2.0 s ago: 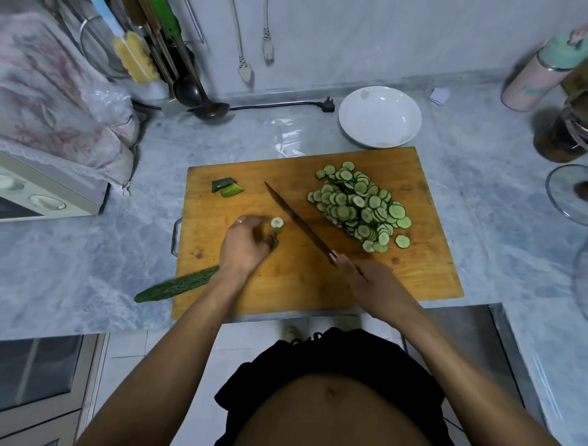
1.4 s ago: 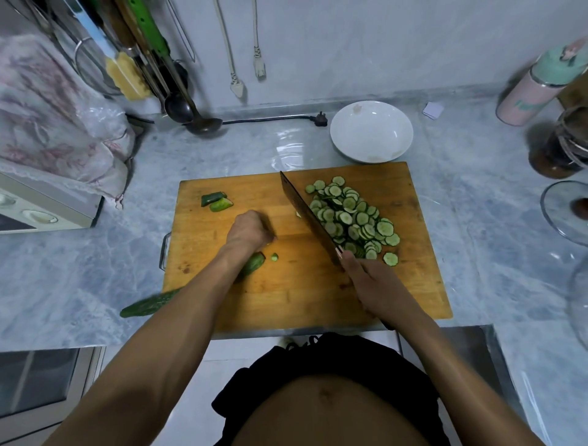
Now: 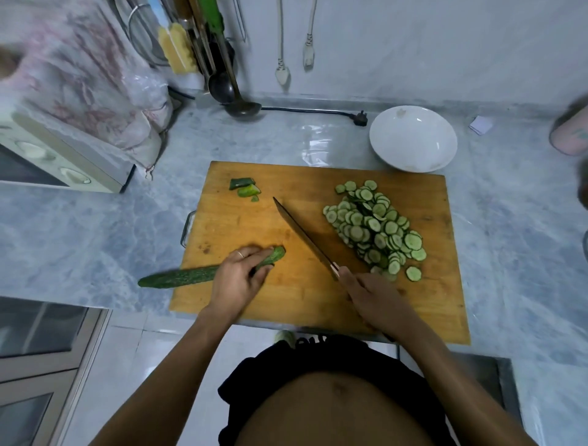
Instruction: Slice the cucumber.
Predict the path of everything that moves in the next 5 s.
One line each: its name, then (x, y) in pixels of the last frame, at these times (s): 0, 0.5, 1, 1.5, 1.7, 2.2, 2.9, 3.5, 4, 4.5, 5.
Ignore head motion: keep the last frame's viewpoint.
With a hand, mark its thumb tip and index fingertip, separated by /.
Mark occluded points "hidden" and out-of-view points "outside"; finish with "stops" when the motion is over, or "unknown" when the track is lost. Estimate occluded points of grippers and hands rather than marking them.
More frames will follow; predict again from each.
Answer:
cleaver knife: (311, 242) (309, 246) (313, 250) (309, 242) (312, 241) (308, 244) (315, 253) (306, 240) (311, 251) (304, 242) (310, 250)
long green cucumber: (213, 272) (224, 269) (234, 271) stops
left hand: (269, 267)/(270, 251) (287, 258)/(292, 248) (299, 256)/(303, 250) (300, 254)/(301, 248) (302, 252)/(302, 246) (300, 251)/(301, 246) (300, 254)/(302, 248) (298, 255)/(299, 247) (294, 258)/(298, 259) (296, 257)/(298, 251) (298, 257)/(300, 253)
right hand: (340, 266)/(350, 300) (328, 260)/(338, 300) (340, 276)/(355, 313) (335, 267)/(348, 304) (337, 264)/(354, 299) (333, 269)/(348, 305) (341, 281)/(359, 323) (331, 264)/(338, 305) (337, 278)/(354, 318) (329, 265)/(341, 301) (335, 278)/(353, 317)

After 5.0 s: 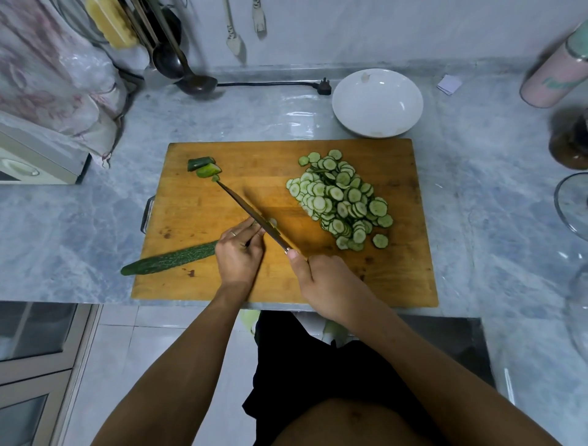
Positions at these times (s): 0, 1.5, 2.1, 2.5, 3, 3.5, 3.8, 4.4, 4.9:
cleaver knife: (260, 221) (254, 214) (256, 225) (249, 217) (249, 219) (252, 215) (252, 222) (249, 218) (248, 225)
left hand: (259, 233)/(262, 229) (256, 232)/(262, 227) (254, 235)/(258, 236) (252, 236)/(259, 234) (253, 236)/(258, 232) (252, 238)/(259, 231) (252, 238)/(258, 234) (252, 239)/(258, 232) (247, 239)/(253, 239)
right hand: (289, 248)/(310, 286) (281, 239)/(297, 276) (286, 254)/(309, 293) (275, 243)/(289, 279) (280, 247)/(299, 287) (277, 241)/(294, 280) (282, 252)/(302, 291) (275, 243)/(290, 278) (278, 252)/(298, 292)

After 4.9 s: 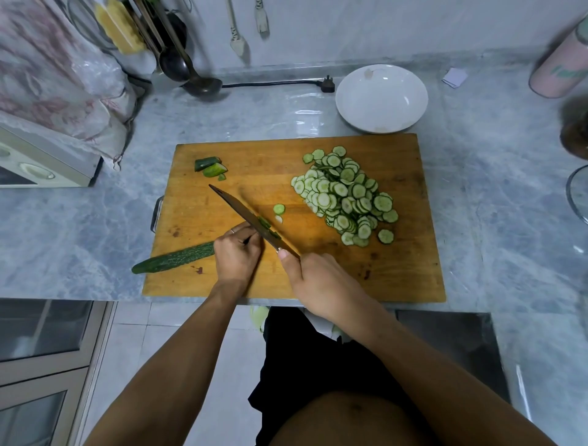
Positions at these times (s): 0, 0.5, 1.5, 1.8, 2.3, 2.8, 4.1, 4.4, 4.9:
cleaver knife: (253, 221) (254, 215) (249, 212) (249, 222) (249, 215) (247, 223) (241, 223) (244, 221) (275, 210)
left hand: (253, 236)/(259, 236) (256, 234)/(259, 228) (255, 234)/(258, 228) (253, 238)/(258, 234) (256, 237)/(259, 231) (250, 237)/(256, 233) (247, 240)/(254, 237) (250, 235)/(255, 231) (239, 236)/(243, 225)
right hand: (282, 247)/(302, 286) (278, 239)/(296, 277) (275, 238)/(291, 274) (279, 248)/(302, 286) (275, 237)/(292, 276) (276, 252)/(301, 290) (269, 253)/(290, 292) (275, 250)/(297, 291) (306, 238)/(321, 280)

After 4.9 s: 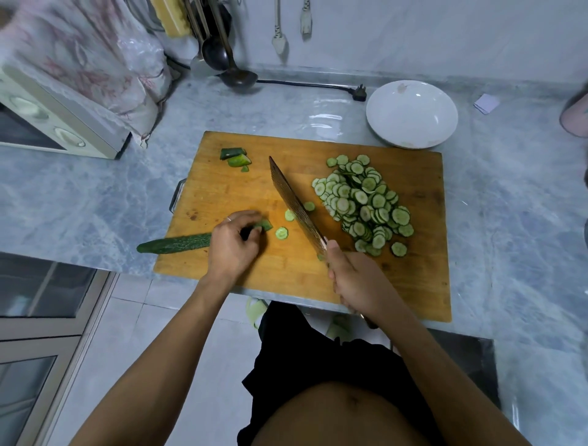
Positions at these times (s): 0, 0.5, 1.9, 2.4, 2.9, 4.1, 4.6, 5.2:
cleaver knife: (299, 207) (319, 250) (294, 220) (319, 215) (295, 220) (248, 218) (251, 213) (250, 218)
long green cucumber: (204, 240) (210, 242) (194, 241) (187, 242) (199, 242) stops
left hand: (256, 228)/(262, 218) (299, 232)/(314, 232) (249, 231)/(245, 219) (241, 230)/(237, 219) (252, 234)/(255, 222) (252, 236)/(259, 228) stops
right hand: (325, 238)/(333, 281) (333, 275)/(360, 278) (321, 243)/(318, 285) (347, 232)/(335, 269) (321, 237)/(317, 277) (271, 252)/(282, 289) (272, 245)/(281, 282) (274, 252)/(288, 291)

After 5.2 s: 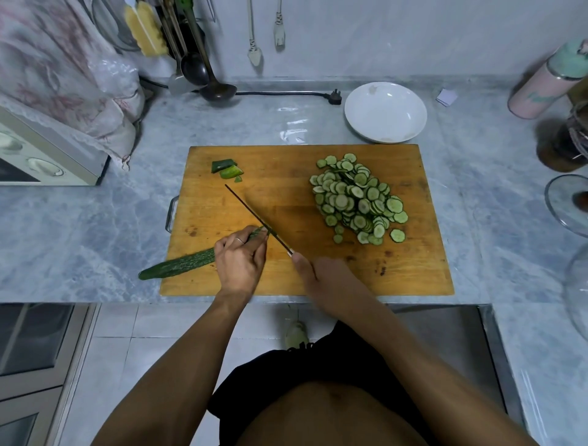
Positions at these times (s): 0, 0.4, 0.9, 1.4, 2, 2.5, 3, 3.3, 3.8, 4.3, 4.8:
right hand: (292, 253)/(311, 288) (285, 247)/(297, 283) (288, 252)/(302, 286) (285, 256)/(301, 293) (287, 246)/(295, 279) (287, 254)/(303, 293) (282, 251)/(293, 288) (287, 257)/(303, 294) (286, 263)/(303, 302) (281, 252)/(291, 291) (294, 263)/(310, 298)

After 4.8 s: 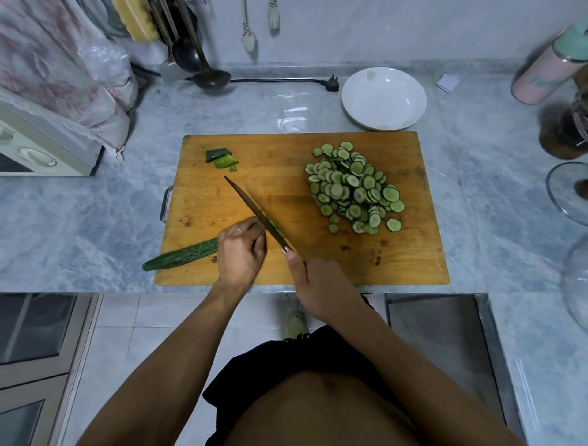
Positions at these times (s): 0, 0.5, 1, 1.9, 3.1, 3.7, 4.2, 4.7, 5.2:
cleaver knife: (260, 216) (259, 216) (256, 208) (256, 212) (259, 215) (258, 214) (257, 221) (252, 209) (294, 198)
right hand: (286, 252)/(302, 288) (286, 253)/(301, 290) (282, 240)/(293, 276) (279, 245)/(295, 281) (284, 250)/(302, 288) (284, 246)/(302, 285) (282, 257)/(302, 295) (275, 240)/(288, 281) (314, 225)/(316, 267)

